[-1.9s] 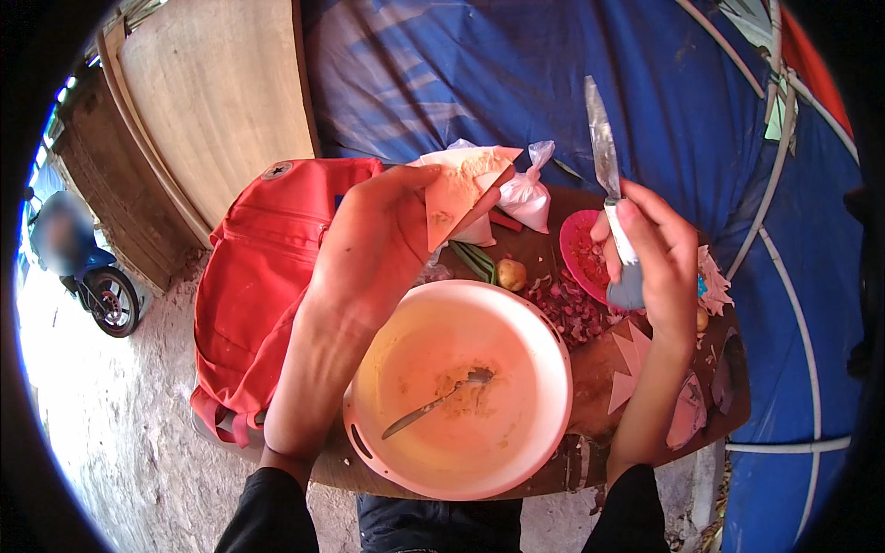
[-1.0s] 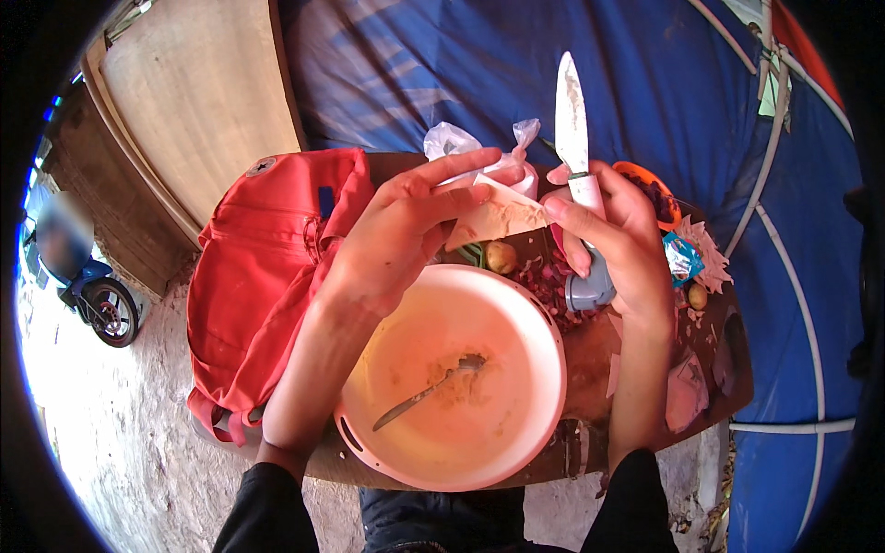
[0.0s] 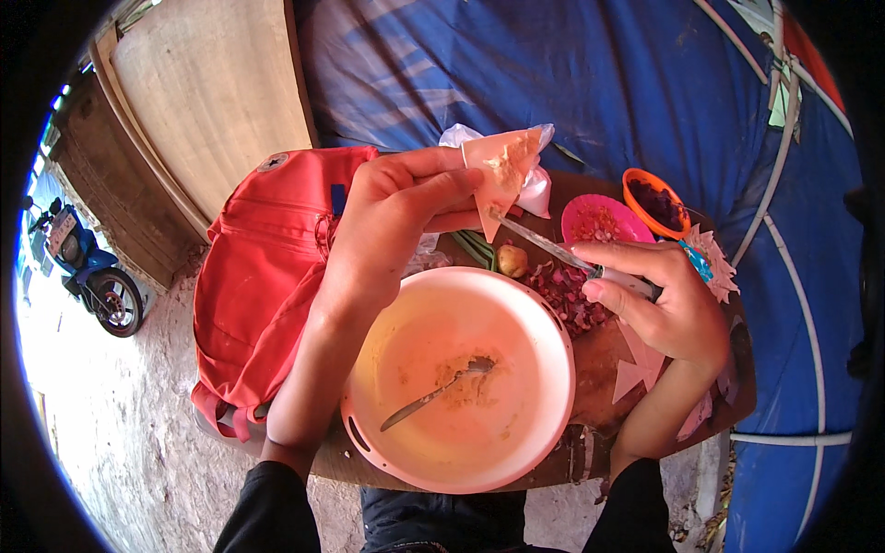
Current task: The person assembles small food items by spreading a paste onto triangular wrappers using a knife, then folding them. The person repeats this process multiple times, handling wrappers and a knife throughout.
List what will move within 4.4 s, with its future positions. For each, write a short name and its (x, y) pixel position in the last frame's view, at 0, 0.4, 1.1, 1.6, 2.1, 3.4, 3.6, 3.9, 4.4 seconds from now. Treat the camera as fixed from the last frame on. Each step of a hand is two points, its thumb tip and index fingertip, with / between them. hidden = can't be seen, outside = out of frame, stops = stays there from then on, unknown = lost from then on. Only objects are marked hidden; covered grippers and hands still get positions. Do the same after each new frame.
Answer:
knife with white and grey handle: (577, 260) (584, 261) (629, 252) (593, 270) (591, 275) (631, 270) (596, 308) (569, 330) (590, 341)
triangular wrapper: (502, 169) (512, 182) (500, 210) (505, 254) (502, 272) (491, 261) (502, 238) (536, 215) (556, 196)
left hand: (471, 169)/(489, 175) (484, 183)/(501, 183) (474, 202)/(490, 192) (495, 236)/(517, 224) (486, 250)/(513, 245) (476, 244)/(502, 223) (485, 218)/(503, 193) (501, 196)/(516, 147) (501, 173)/(448, 85)
right hand: (590, 290)/(576, 248) (595, 285)/(579, 251) (636, 281)/(631, 252) (618, 295)/(603, 262) (612, 294)/(598, 267) (641, 282)/(622, 259) (598, 318)/(595, 295) (574, 330)/(580, 311) (579, 225)/(557, 207)

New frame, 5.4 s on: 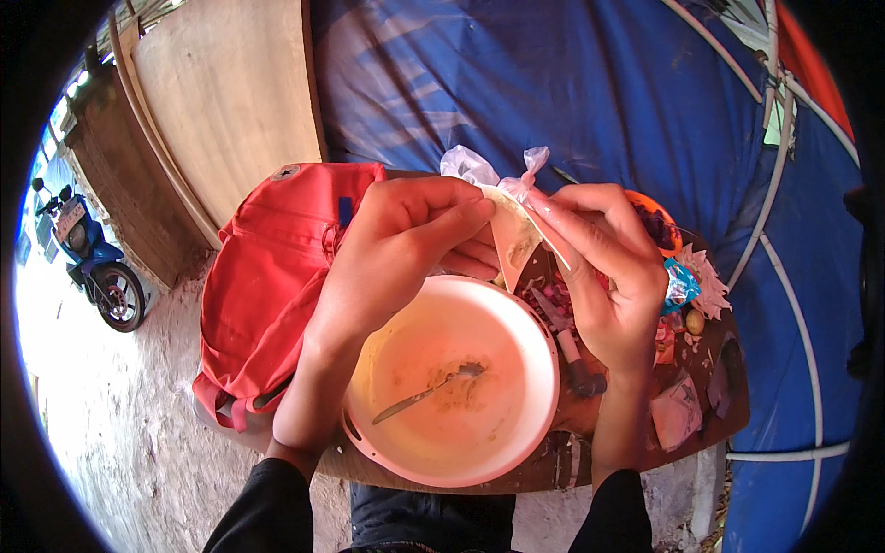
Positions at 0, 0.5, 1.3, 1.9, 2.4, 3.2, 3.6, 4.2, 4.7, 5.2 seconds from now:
triangular wrapper: (520, 232) (513, 235) (510, 238) (531, 248) (535, 260) (536, 263) (532, 258) (532, 254) (532, 254) (527, 245)
left hand: (480, 198)/(502, 217) (484, 204)/(507, 209) (514, 233)/(519, 200) (506, 259)/(498, 137) (514, 261)/(517, 133) (518, 272)/(520, 165) (512, 265)/(520, 192) (519, 262)/(520, 179) (511, 259)/(513, 181) (505, 252)/(509, 173)
right hand: (554, 235)/(537, 197) (542, 251)/(530, 234) (545, 266)/(533, 243) (558, 261)/(556, 229) (541, 277)/(548, 244) (533, 285)/(549, 258) (532, 273)/(546, 254) (537, 273)/(548, 247) (540, 267)/(549, 247) (546, 260)/(563, 237)

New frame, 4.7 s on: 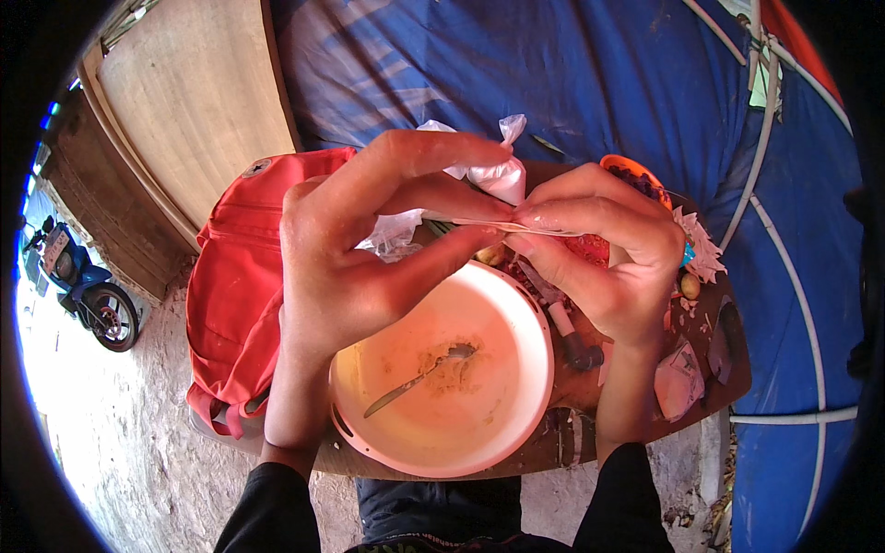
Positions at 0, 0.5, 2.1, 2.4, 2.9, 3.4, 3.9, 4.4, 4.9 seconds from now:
triangular wrapper: (509, 227) (501, 217) (494, 220) (492, 216) (503, 207) (529, 219) (531, 222) (532, 218) (524, 218)
left hand: (486, 234)/(479, 148) (478, 227)/(473, 139) (476, 236)/(486, 206) (474, 221)/(489, 195) (475, 218)/(484, 189) (472, 225)/(484, 199) (472, 224)/(482, 204) (472, 223)/(485, 199) (476, 228)/(491, 202)
right hand: (520, 241)/(527, 218) (526, 232)/(542, 206) (512, 230)/(526, 208) (505, 230)/(513, 199) (504, 224)/(514, 194) (508, 236)/(517, 195) (504, 236)/(513, 203) (510, 232)/(519, 202) (500, 235)/(517, 203)

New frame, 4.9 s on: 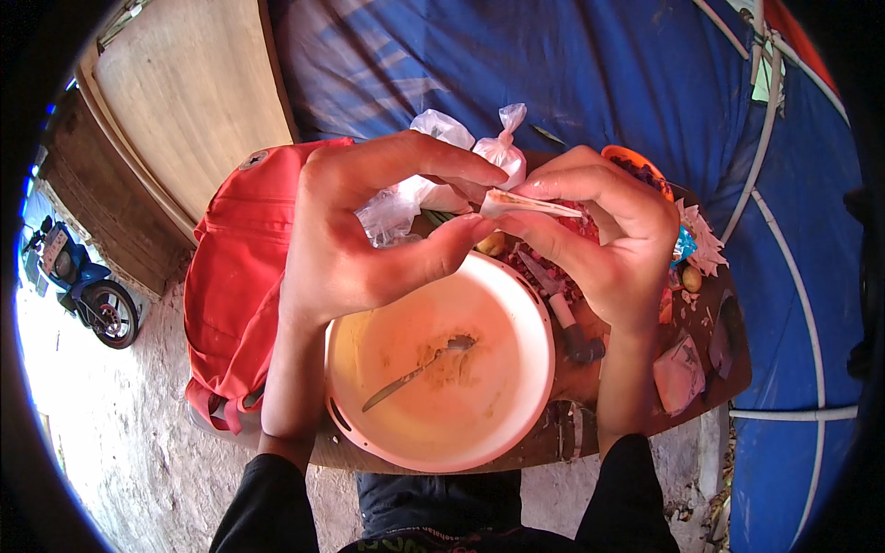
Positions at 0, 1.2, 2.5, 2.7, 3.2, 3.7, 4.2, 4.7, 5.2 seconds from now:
knife with white and grey handle: (559, 306) (559, 306) (559, 306) (559, 306) (559, 306) (561, 315) (603, 340) (504, 385) (490, 389)
triangular wrapper: (526, 206) (502, 190) hidden hidden hidden hidden hidden hidden hidden
triangular wrapper: hidden hidden (611, 352) (612, 352) (608, 295) (484, 192) hidden hidden hidden
left hand: (476, 216)/(491, 190) (450, 225)/(453, 157) (344, 113)/(378, 119) (330, 115)/(369, 97) (477, 245)/(485, 224) (446, 164)/(436, 171) (443, 135)/(465, 149) (462, 132)/(475, 146) (433, 116)/(462, 126)
right hand: (501, 224)/(518, 191) (494, 202)/(491, 182) (626, 329)/(638, 319) (614, 356)/(622, 334) (622, 305)/(622, 294) (565, 300)/(582, 285) (628, 365)/(627, 335) (525, 393)/(522, 377) (524, 387)/(513, 370)

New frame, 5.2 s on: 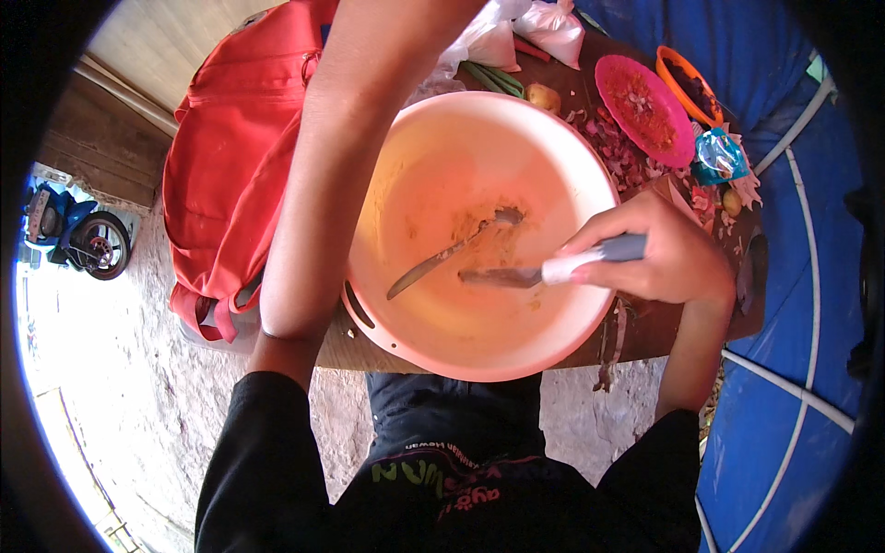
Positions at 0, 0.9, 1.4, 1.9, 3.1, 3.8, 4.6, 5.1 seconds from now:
knife with white and grey handle: (550, 272) (670, 22) (656, 45) (786, 87) (710, 38) (682, 31) (693, 34) (698, 35)
right hand: (591, 275)/(578, 252) (712, 52)/(686, 23) (681, 88)/(686, 57) (769, 114)/(773, 86) (699, 36)/(697, 44) (683, 26)/(651, 26) (700, 31)/(675, 51) (701, 31)/(686, 61)

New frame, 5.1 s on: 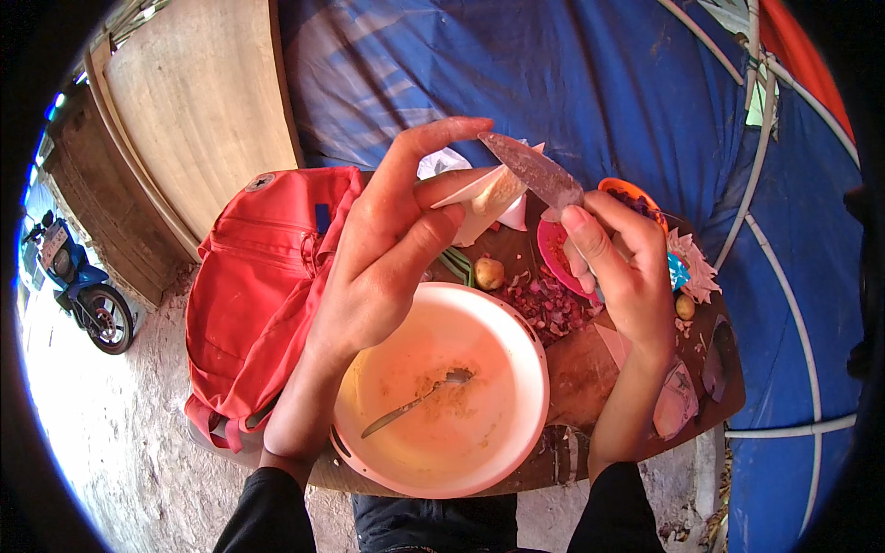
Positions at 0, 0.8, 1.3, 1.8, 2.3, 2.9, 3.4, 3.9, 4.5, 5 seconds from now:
knife with white and grey handle: (571, 210) (633, 212) (565, 251) (488, 382) (490, 397) (493, 403) (558, 207) (533, 227) (513, 207) (518, 210)
triangular wrapper: (488, 198) (446, 184) (456, 205) hidden hidden hidden (424, 151) (442, 165) (433, 169) (433, 172)
left hand: (463, 220)/(474, 119) (414, 176)/(422, 133) (423, 172)/(434, 157) (394, 150)/(418, 150) (393, 128)/(411, 127) (391, 138)/(409, 136) (409, 160)/(441, 157) (428, 166)/(458, 162) (416, 169)/(453, 167) (409, 177)/(451, 172)
right hand: (565, 213)/(562, 239) (652, 180)/(599, 211) (555, 257)/(553, 254) (497, 383)/(485, 372) (499, 393)/(494, 387) (507, 409)/(496, 396) (565, 219)/(543, 171) (528, 216)/(508, 178) (520, 219)/(500, 176) (528, 225)/(509, 183)

